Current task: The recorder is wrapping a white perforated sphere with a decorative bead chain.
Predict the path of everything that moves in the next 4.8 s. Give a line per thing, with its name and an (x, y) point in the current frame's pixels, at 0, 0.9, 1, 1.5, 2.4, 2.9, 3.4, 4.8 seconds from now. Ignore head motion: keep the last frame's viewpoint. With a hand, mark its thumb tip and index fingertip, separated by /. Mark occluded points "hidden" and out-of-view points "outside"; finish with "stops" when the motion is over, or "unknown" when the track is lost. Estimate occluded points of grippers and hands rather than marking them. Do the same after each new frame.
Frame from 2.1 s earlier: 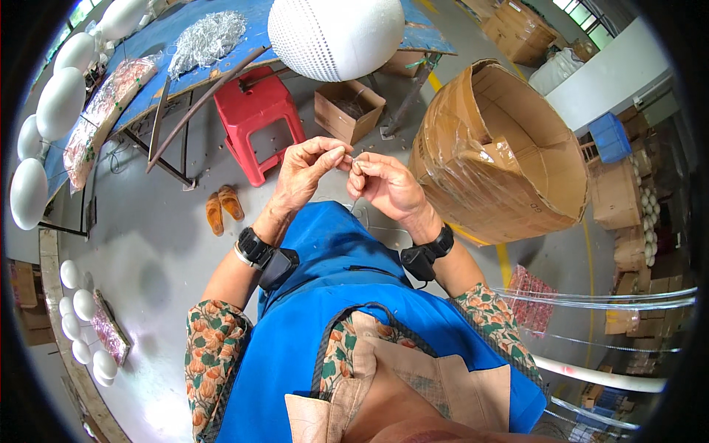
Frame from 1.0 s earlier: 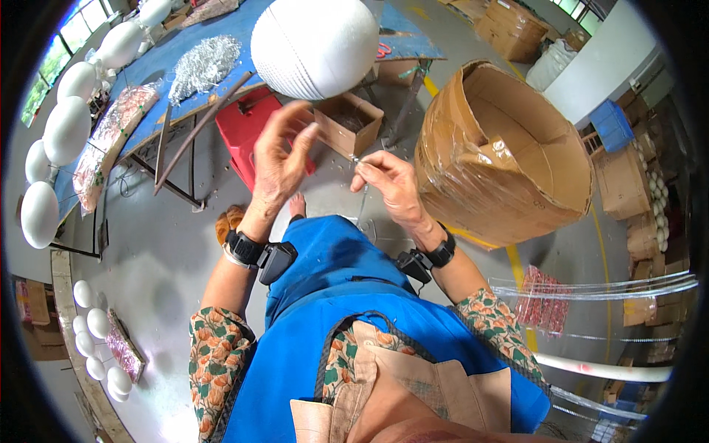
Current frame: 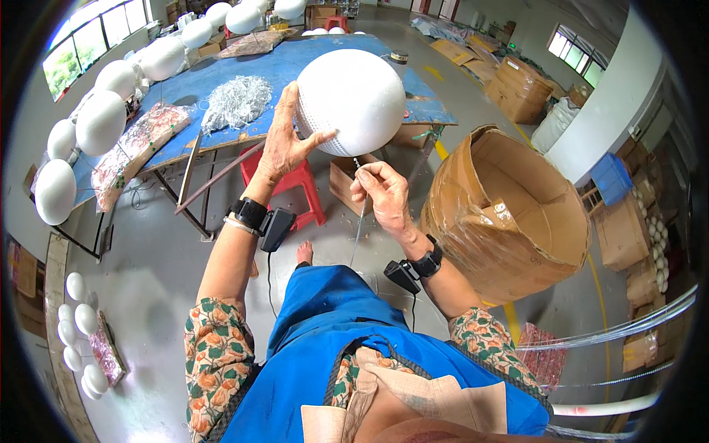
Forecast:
silver bead chain: (362, 177) (348, 167) (348, 167) (349, 168) (383, 197) (387, 195) (383, 189) (375, 178)
left hand: (328, 128)/(295, 84) (323, 110)/(302, 78) (324, 109)/(303, 77) (328, 110)/(305, 75) (321, 96)/(295, 75) (316, 87)/(289, 71) stops
right hand: (362, 173)/(356, 174) (341, 137)/(339, 141) (342, 137)/(339, 141) (345, 134)/(344, 138) (404, 232)/(399, 237) (409, 220)/(407, 227) (397, 207)/(393, 215) (378, 176)/(375, 183)

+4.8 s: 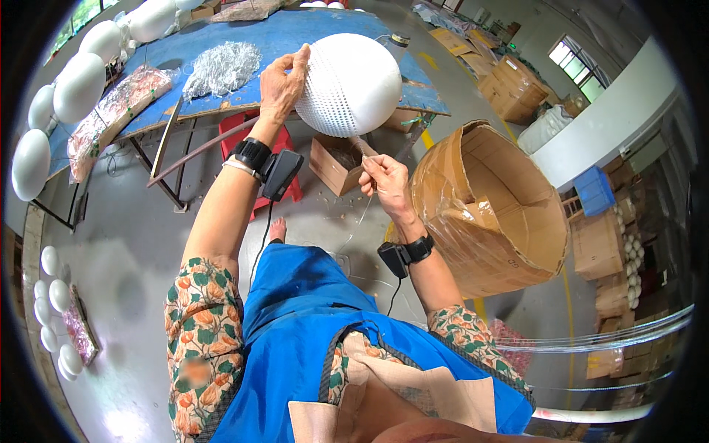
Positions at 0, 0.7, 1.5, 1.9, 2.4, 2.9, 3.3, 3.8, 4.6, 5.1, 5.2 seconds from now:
white sphere partly covered in beads: (347, 84) (349, 86) (346, 81) (342, 81) (351, 95) (351, 92) (356, 100) (357, 98) stops
silver bead chain: (364, 161) (360, 161) (353, 148) (364, 155) (370, 190) (367, 174) (357, 170) (355, 162) (362, 196) (365, 193) (366, 190)
left hand: (313, 53)/(304, 58) (316, 64)/(297, 65) (331, 100)/(294, 64) (326, 78)/(283, 53) (326, 67)/(308, 65) (327, 76)/(305, 54) (332, 93)/(311, 67) (333, 87)/(315, 61) (324, 60)/(309, 57) (327, 81)/(310, 60) (326, 76)/(308, 56)
right hand: (368, 159)/(363, 166) (358, 143)/(355, 155) (353, 129)/(350, 140) (370, 171)/(367, 183) (379, 218)/(374, 227) (372, 194)/(367, 205) (361, 178)/(357, 190) (356, 169)/(351, 180) (372, 239)/(370, 247) (374, 232)/(370, 240) (376, 225)/(371, 234)

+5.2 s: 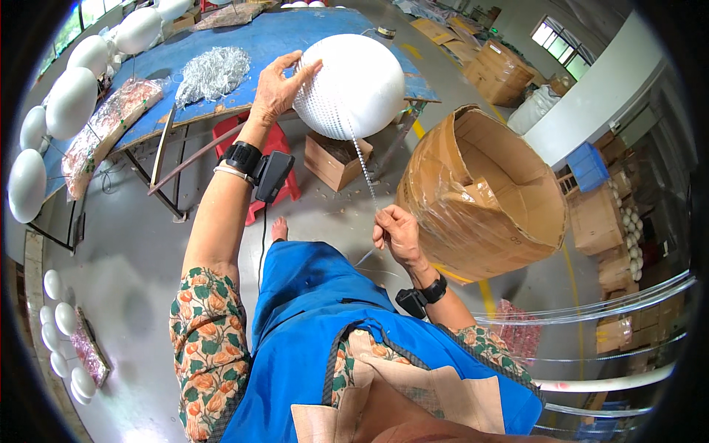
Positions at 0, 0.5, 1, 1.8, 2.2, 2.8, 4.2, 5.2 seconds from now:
white sphere partly covered in beads: (349, 86) (347, 87) (348, 89) (349, 91) (346, 85) (345, 83) (339, 77) (339, 81)
silver bead chain: (368, 179) (359, 169) (354, 181) (355, 172) (359, 158) (356, 144) (376, 171) (359, 147)
left hand: (320, 71)/(300, 53) (310, 48)/(299, 55) (315, 54)/(306, 56) (312, 60)/(302, 60) (308, 51)/(298, 54) (308, 66)/(284, 49) (301, 43)/(287, 54) (306, 49)/(295, 61)
right hand: (380, 213)/(376, 223) (366, 191)/(364, 203) (363, 210)/(361, 220) (364, 191)/(361, 202) (368, 168)/(365, 181) (359, 141)/(355, 157) (394, 204)/(390, 214) (366, 158)/(363, 168)

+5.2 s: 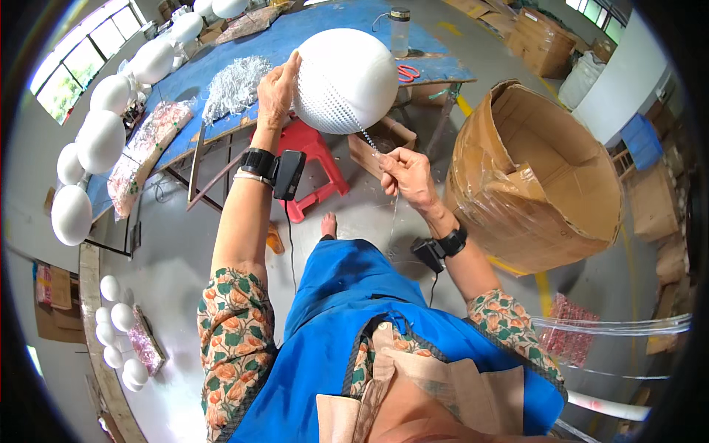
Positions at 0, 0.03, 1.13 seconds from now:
left hand: (298, 58)/(297, 69) (300, 58)/(297, 68) (319, 60)/(304, 61)
right hand: (381, 158)/(382, 169) (379, 160)/(381, 170) (372, 132)/(375, 144)

